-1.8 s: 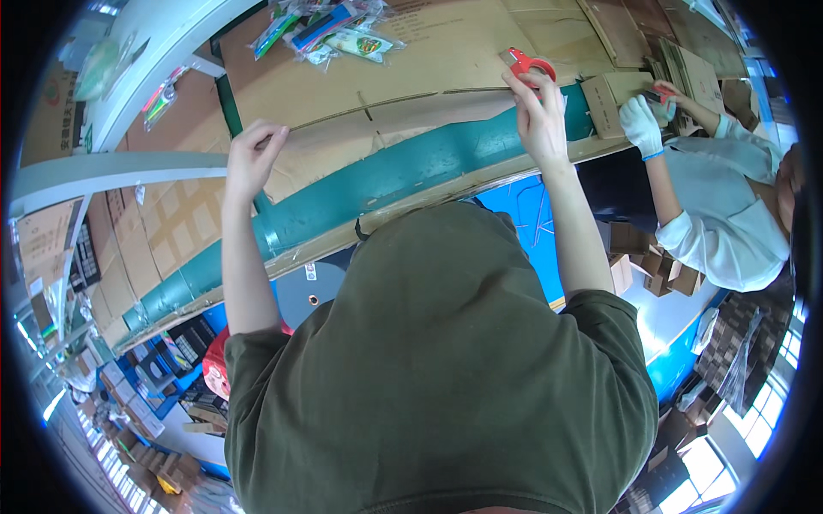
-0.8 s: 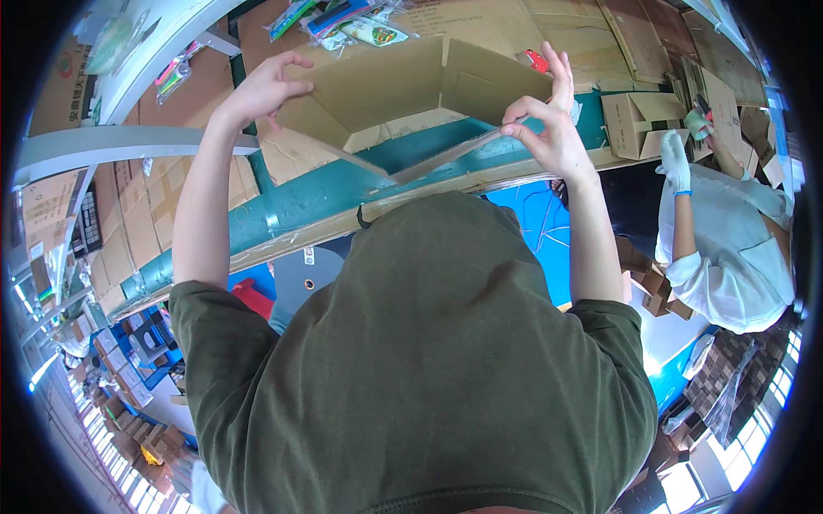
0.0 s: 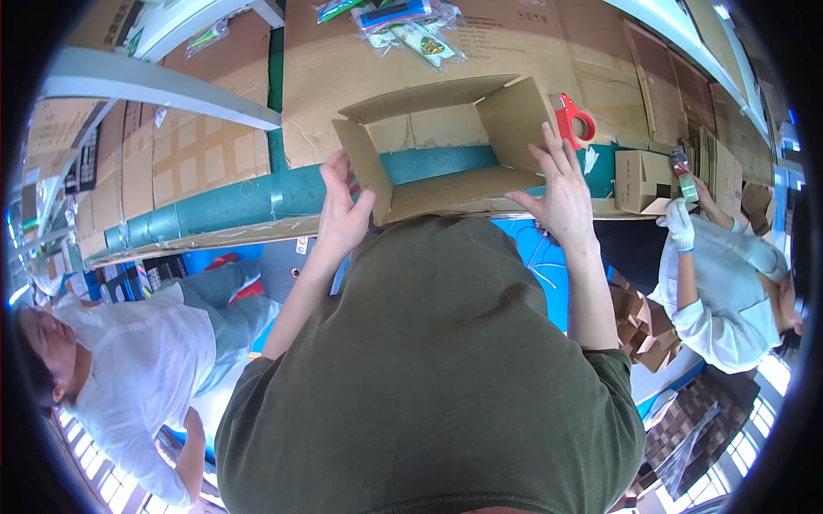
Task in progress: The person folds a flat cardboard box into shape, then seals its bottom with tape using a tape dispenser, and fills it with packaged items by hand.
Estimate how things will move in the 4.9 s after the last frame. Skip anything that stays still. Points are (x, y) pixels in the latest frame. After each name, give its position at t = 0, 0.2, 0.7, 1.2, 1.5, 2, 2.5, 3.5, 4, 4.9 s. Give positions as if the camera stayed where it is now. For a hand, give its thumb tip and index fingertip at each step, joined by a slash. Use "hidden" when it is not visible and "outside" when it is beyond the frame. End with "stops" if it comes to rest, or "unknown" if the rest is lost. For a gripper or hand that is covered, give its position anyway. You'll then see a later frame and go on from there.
cardboard box: (444, 148) (464, 152) (465, 125) (459, 125) (438, 133) (414, 137) (420, 162) (428, 167) (428, 158) (427, 160)
left hand: (371, 185)/(349, 151) (395, 215)/(400, 189) (356, 112)/(343, 74) (373, 168)/(357, 130) (335, 144)/(324, 154) (320, 145)/(312, 148) (346, 166)/(343, 134) (388, 201)/(376, 160) (394, 175)/(389, 143) (427, 171)/(422, 138)
right hand: (517, 195)/(527, 153) (524, 199)/(526, 156) (573, 89)/(569, 93) (554, 58)/(543, 56) (544, 41)/(528, 46) (511, 85)/(491, 84) (492, 130)/(504, 80) (484, 170)/(479, 114) (476, 147)/(478, 128) (562, 131)/(578, 126)

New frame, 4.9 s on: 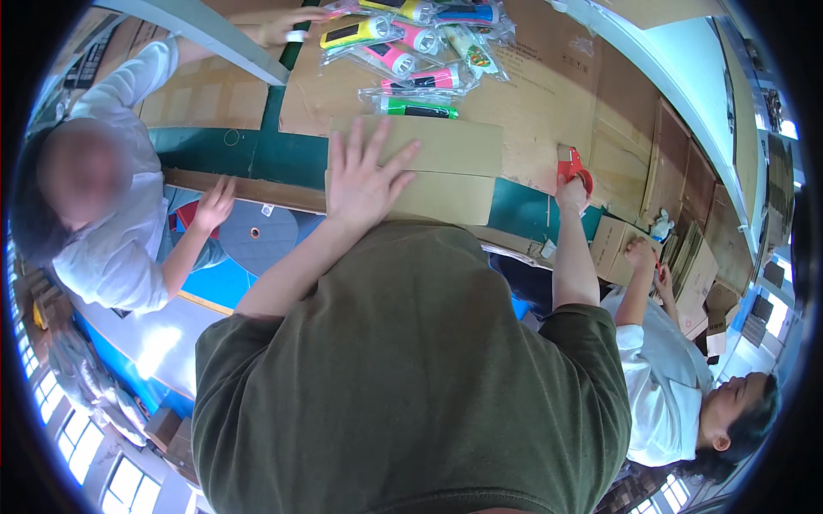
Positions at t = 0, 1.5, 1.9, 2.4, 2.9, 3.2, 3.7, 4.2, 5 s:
cardboard box: (418, 171) (406, 172) (385, 172) (385, 172) (385, 172) (385, 172) (393, 167) (397, 172) (408, 169)
red tape dispenser: (574, 173) (409, 184) (400, 183) (402, 178) (385, 178) (379, 179) (386, 176) (406, 183) (557, 192)
left hand: (413, 182)/(420, 148) (362, 159)/(352, 132) (364, 165)/(371, 170) (309, 160)/(311, 168) (316, 154)/(319, 163) (324, 152)/(328, 160) (324, 131)/(324, 128) (385, 131)/(388, 120) (375, 129)/(382, 121)
right hand: (557, 177)/(574, 177) (415, 175)/(425, 180) (409, 177)/(428, 180) (406, 169)/(444, 179) (393, 176)/(439, 181) (390, 177)/(433, 179) (393, 173)/(437, 177) (414, 183)/(453, 187) (557, 192)/(575, 194)

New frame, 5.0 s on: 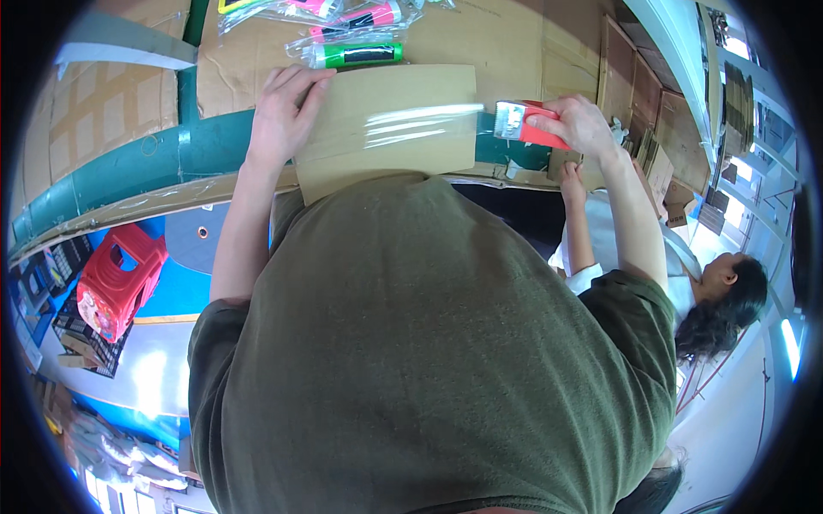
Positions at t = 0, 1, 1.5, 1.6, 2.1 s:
cardboard box: (388, 128) (433, 110) (441, 123) (432, 121) (355, 118)
red tape dispenser: (531, 123) (505, 83) (496, 88) stops
left hand: (324, 85)/(330, 75) (369, 120)/(326, 61) (328, 84)/(307, 63) (300, 89)/(274, 64) (275, 112)/(288, 105)
right hand: (531, 122)/(545, 122) (493, 95)/(505, 91) (452, 61)/(441, 44) (447, 62)/(428, 49) (422, 81)/(414, 89)

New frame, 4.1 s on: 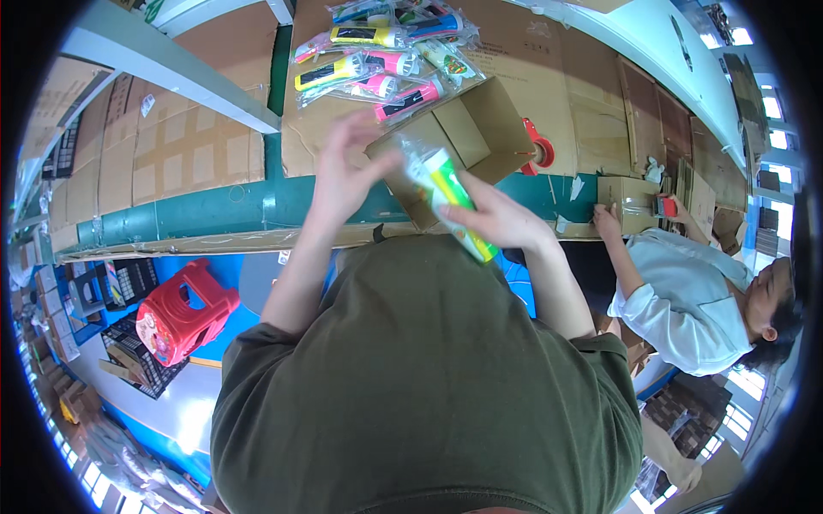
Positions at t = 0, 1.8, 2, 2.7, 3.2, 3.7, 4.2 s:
cardboard box: (450, 148) (379, 187) (383, 190) (446, 187) (453, 184) (452, 177) (454, 175)
bagged green and yellow flashlight: (457, 206) (387, 157) stops
bagged pink flashlight: (408, 102) (418, 102) (437, 108) (431, 173) (411, 168) stops
left hand: (413, 192)/(403, 137) (311, 200)/(303, 184) (314, 191)/(306, 175) (377, 171)/(364, 148) (389, 163)/(370, 148) (387, 167)/(371, 152) (335, 112)/(325, 92)
right hand: (439, 215)/(446, 187) (443, 106)/(424, 88) (462, 119)/(454, 103) (431, 155)/(439, 167) (395, 195)/(423, 181) (404, 190)/(421, 138) (406, 181)/(427, 146)

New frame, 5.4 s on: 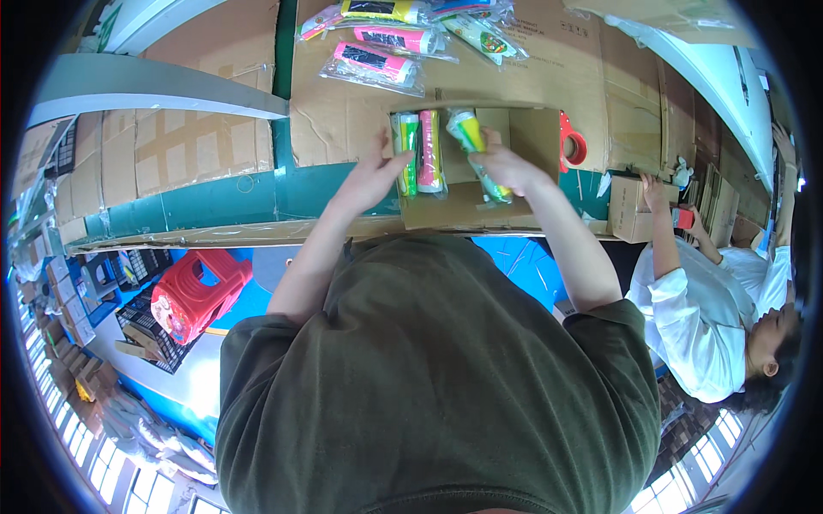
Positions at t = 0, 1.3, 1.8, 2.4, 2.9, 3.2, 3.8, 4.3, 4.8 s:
bagged green and yellow flashlight: (478, 154) (449, 153) stops
bagged pink flashlight: (375, 63) (372, 68) (358, 99) (514, 181) (472, 152) stops
bagged pink flashlight: (396, 40) (396, 40) (396, 40) (396, 40) (396, 40) (396, 40) (394, 76) (336, 111) (485, 177)
left hand: (411, 158)/(382, 127) (362, 92)/(366, 63) (329, 121)/(330, 95) (412, 153)/(380, 107) (411, 146)/(386, 115) (409, 153)/(390, 114) (367, 85)/(369, 58) (339, 114)/(337, 98) (457, 232)/(452, 172)
right hand: (468, 158)/(483, 127) (475, 174)/(483, 155) (482, 173)/(494, 144) (500, 169)/(510, 160) (464, 146)/(474, 128) (459, 174)/(470, 146) (456, 180)/(475, 155) (461, 182)/(464, 149) (485, 171)/(488, 145)

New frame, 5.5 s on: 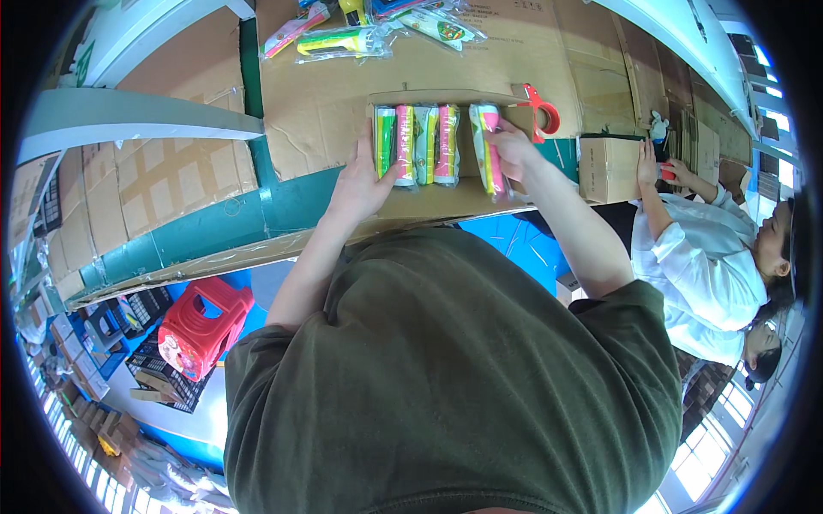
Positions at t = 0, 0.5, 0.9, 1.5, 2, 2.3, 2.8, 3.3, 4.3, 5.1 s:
bagged pink flashlight: (490, 150) (467, 149) stops
bagged green and yellow flashlight: (337, 42) (337, 42) (343, 45) (308, 78) (463, 231) (465, 278) (491, 170) (484, 158) (492, 149) (489, 147)
left hand: (396, 168)/(362, 125) (393, 159)/(368, 123) (328, 71)/(330, 42) (295, 90)/(288, 87) (437, 219)/(439, 201) (448, 263)/(456, 248) (402, 149)/(390, 105) (404, 166)/(398, 122) (400, 168)/(397, 122) (374, 61)/(365, 38)
right hand: (478, 134)/(474, 124) (464, 140)/(468, 135) (457, 152)/(469, 134) (473, 177)/(475, 160) (509, 155)/(475, 158) (494, 281)/(476, 242) (501, 179)/(513, 156) (465, 176)/(496, 159) (494, 182)/(498, 137) (456, 200)/(470, 173)

